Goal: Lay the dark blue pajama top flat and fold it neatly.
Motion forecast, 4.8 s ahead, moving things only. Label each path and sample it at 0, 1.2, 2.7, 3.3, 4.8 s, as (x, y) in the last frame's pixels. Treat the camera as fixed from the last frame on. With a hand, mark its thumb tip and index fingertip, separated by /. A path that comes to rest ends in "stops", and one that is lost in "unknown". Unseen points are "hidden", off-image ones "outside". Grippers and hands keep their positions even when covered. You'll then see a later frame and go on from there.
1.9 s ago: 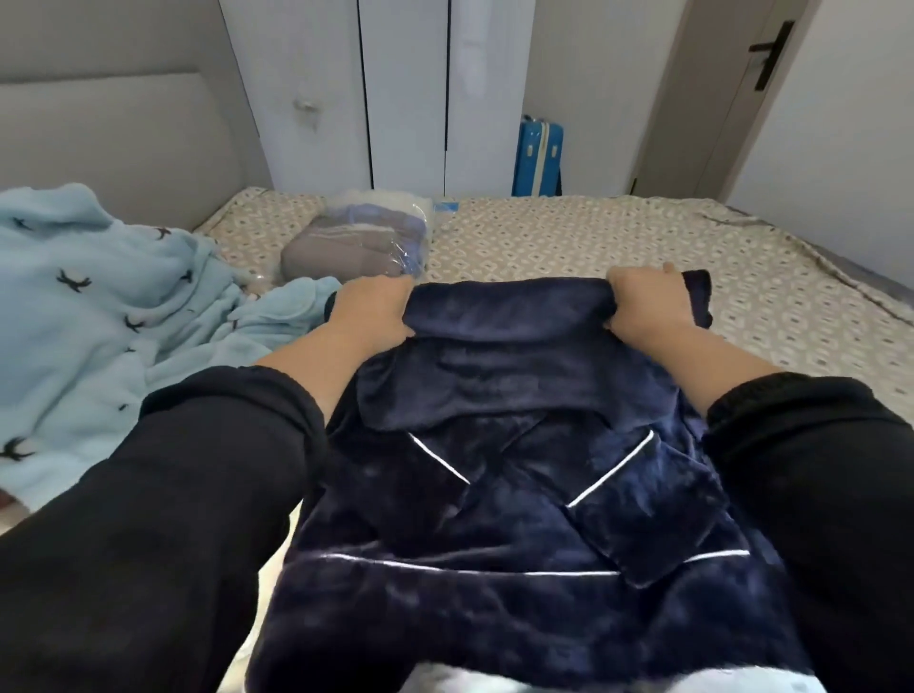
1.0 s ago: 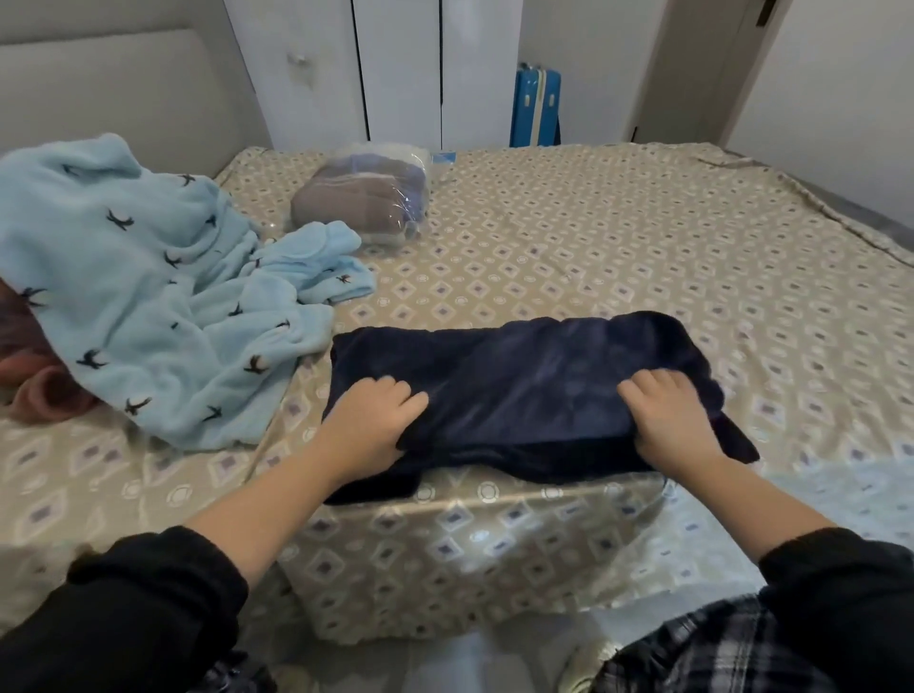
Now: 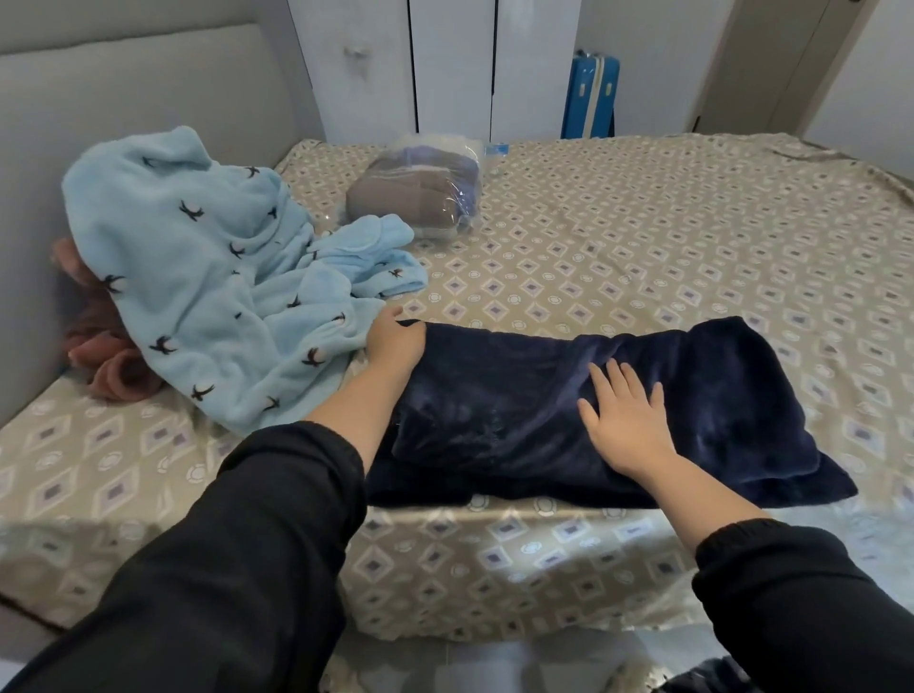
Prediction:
dark blue pajama top: (593, 414) (578, 425) (563, 424) (584, 426) (575, 424)
left hand: (416, 321)/(394, 309) (486, 361)/(481, 340) (485, 364)/(470, 340) (440, 336)/(426, 358) (488, 386)/(477, 351)
right hand: (583, 397)/(595, 360) (770, 372)/(764, 392) (655, 321)/(676, 296) (585, 375)/(591, 348) (645, 381)/(654, 350)

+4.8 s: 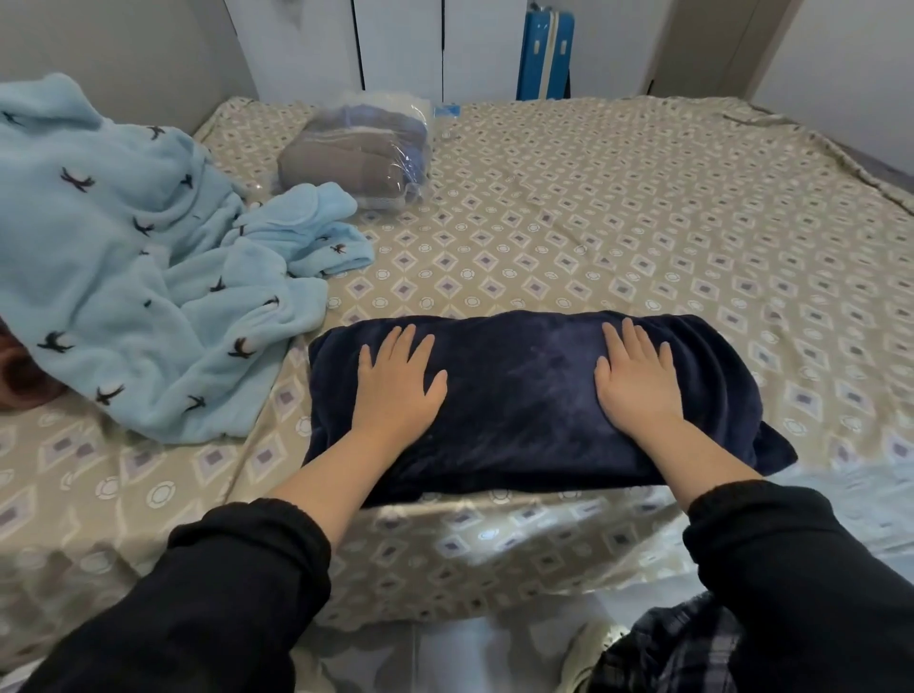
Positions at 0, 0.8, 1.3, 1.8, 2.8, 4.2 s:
dark blue pajama top: (531, 404) (515, 402) (510, 410) (519, 256) (519, 394) (496, 400)
left hand: (439, 369)/(426, 333) (426, 365)/(459, 313) (391, 377)/(422, 369) (390, 240)/(384, 215) (294, 342)/(291, 351) (465, 386)/(456, 341)
right hand: (600, 356)/(609, 324) (586, 346)/(546, 314) (608, 365)/(583, 361) (635, 238)/(646, 211) (557, 392)/(562, 359) (744, 326)/(727, 334)

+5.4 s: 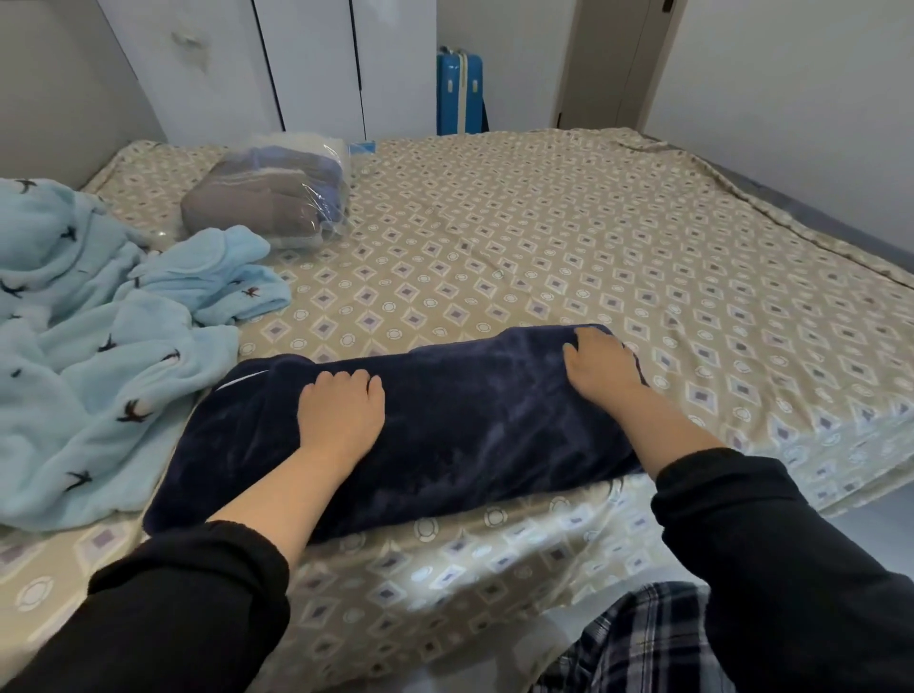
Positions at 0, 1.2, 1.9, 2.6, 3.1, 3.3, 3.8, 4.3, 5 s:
dark blue pajama top: (414, 433) (424, 435) (467, 425) (451, 428) (461, 427) (468, 426) (456, 430) (396, 433) (506, 413)
left hand: (369, 375)/(361, 387) (411, 402)/(394, 359) (214, 438)/(218, 411) (162, 428)/(169, 436) (281, 443)/(266, 400) (247, 446)/(213, 416) (262, 463)/(259, 475) (143, 441)/(133, 400) (531, 415)/(533, 383)
right hand: (569, 343)/(578, 343) (581, 351)/(599, 345) (414, 413)/(420, 369) (419, 412)/(423, 368) (418, 411)/(423, 368) (418, 411)/(423, 367) (421, 402)/(421, 377) (362, 364)/(360, 363) (635, 346)/(584, 380)

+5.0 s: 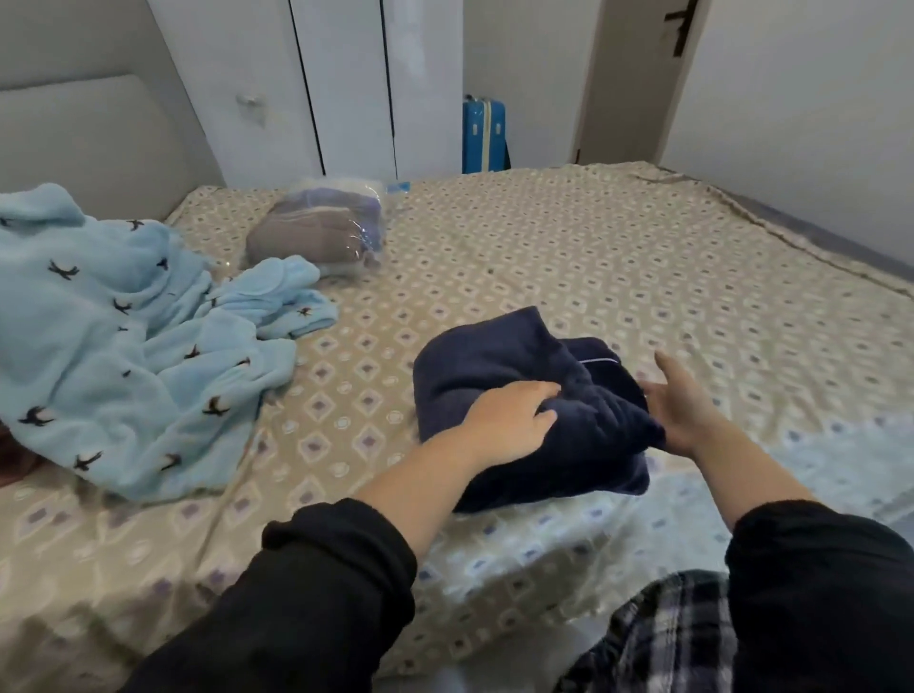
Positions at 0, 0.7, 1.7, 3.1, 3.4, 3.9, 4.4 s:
left hand: (553, 408)/(555, 383) (547, 406)/(529, 354) (524, 402)/(520, 357) (501, 400)/(487, 360) (454, 355)/(452, 351) (464, 343)/(450, 365) (514, 351)/(508, 335)
right hand: (645, 351)/(601, 384) (602, 379)/(594, 361) (575, 325)/(565, 341) (539, 338)/(544, 310) (549, 364)/(556, 339) stops

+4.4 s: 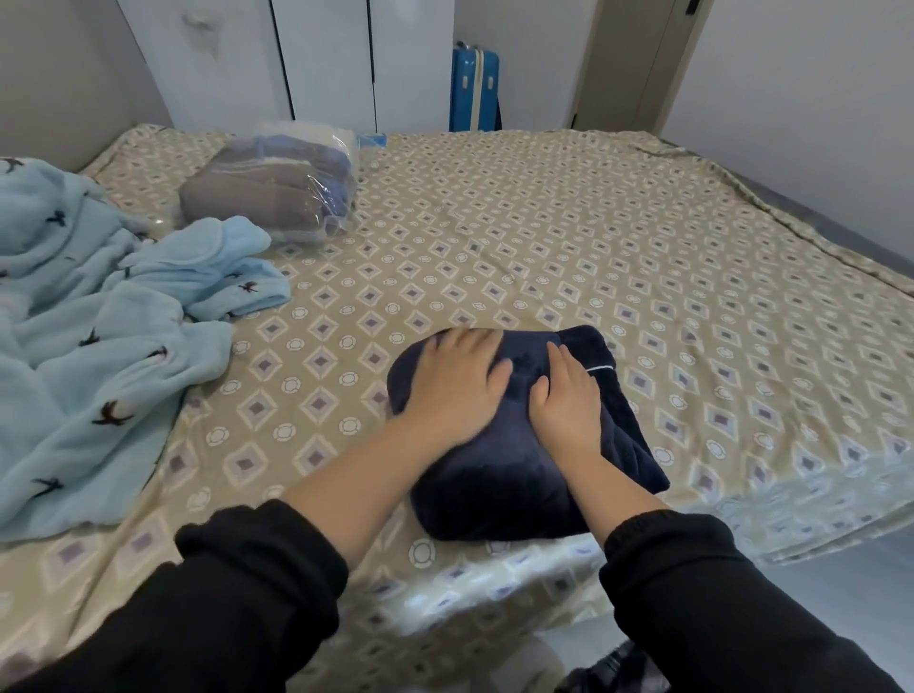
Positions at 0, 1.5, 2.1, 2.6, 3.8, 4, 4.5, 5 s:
dark blue pajama top: (517, 436) (499, 355) (528, 346) (846, 67) outside outside outside outside
left hand: (497, 356)/(490, 332) (461, 290)/(435, 267) (460, 298)/(446, 341) (779, 4)/(697, 100) outside outside outside outside
right hand: (542, 376)/(553, 341) (522, 304)/(525, 296) (573, 322)/(583, 362) outside/(873, 105) outside outside outside outside

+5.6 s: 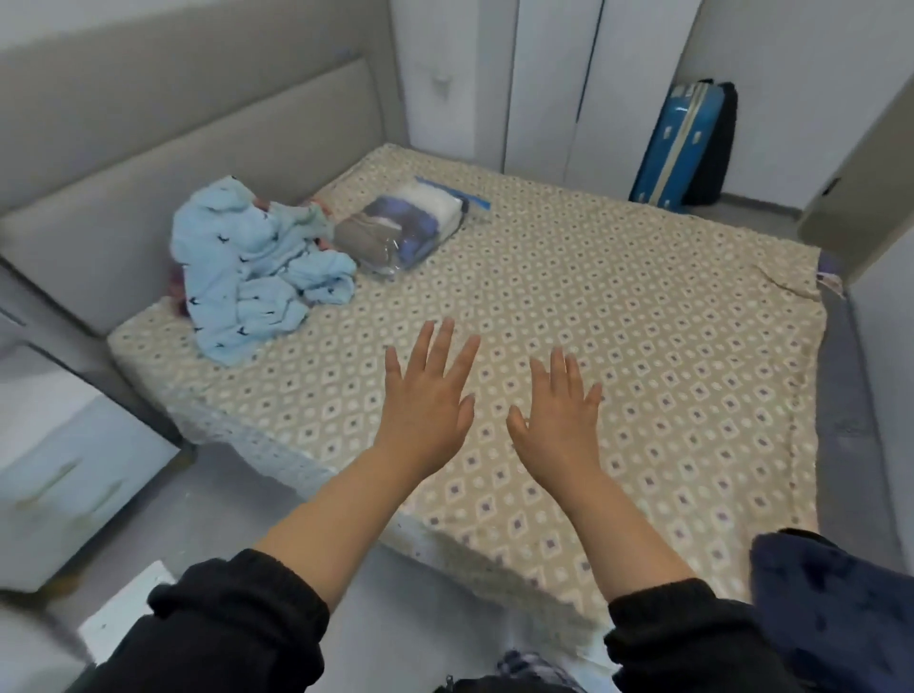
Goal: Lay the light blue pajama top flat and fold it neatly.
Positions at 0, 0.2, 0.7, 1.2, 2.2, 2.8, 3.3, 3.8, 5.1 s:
light blue pajama top: (250, 272) (250, 272) (250, 272) (250, 272) (232, 253) (252, 271) (333, 319) (398, 368) (323, 372)
left hand: (469, 388)/(470, 327) (362, 358)/(351, 298) (210, 246)/(190, 208) (147, 210)/(137, 189) (176, 194)/(185, 193) (220, 223)/(232, 199) (263, 256)/(274, 241) (310, 341)/(317, 325) (229, 366)/(229, 357)
right hand: (510, 401)/(537, 352) (409, 348)/(429, 301) (250, 247)/(254, 219) (199, 220)/(214, 198) (182, 205)/(215, 173) (241, 200)/(235, 193) (284, 252)/(308, 233) (318, 354)/(346, 333) (255, 384)/(254, 377)

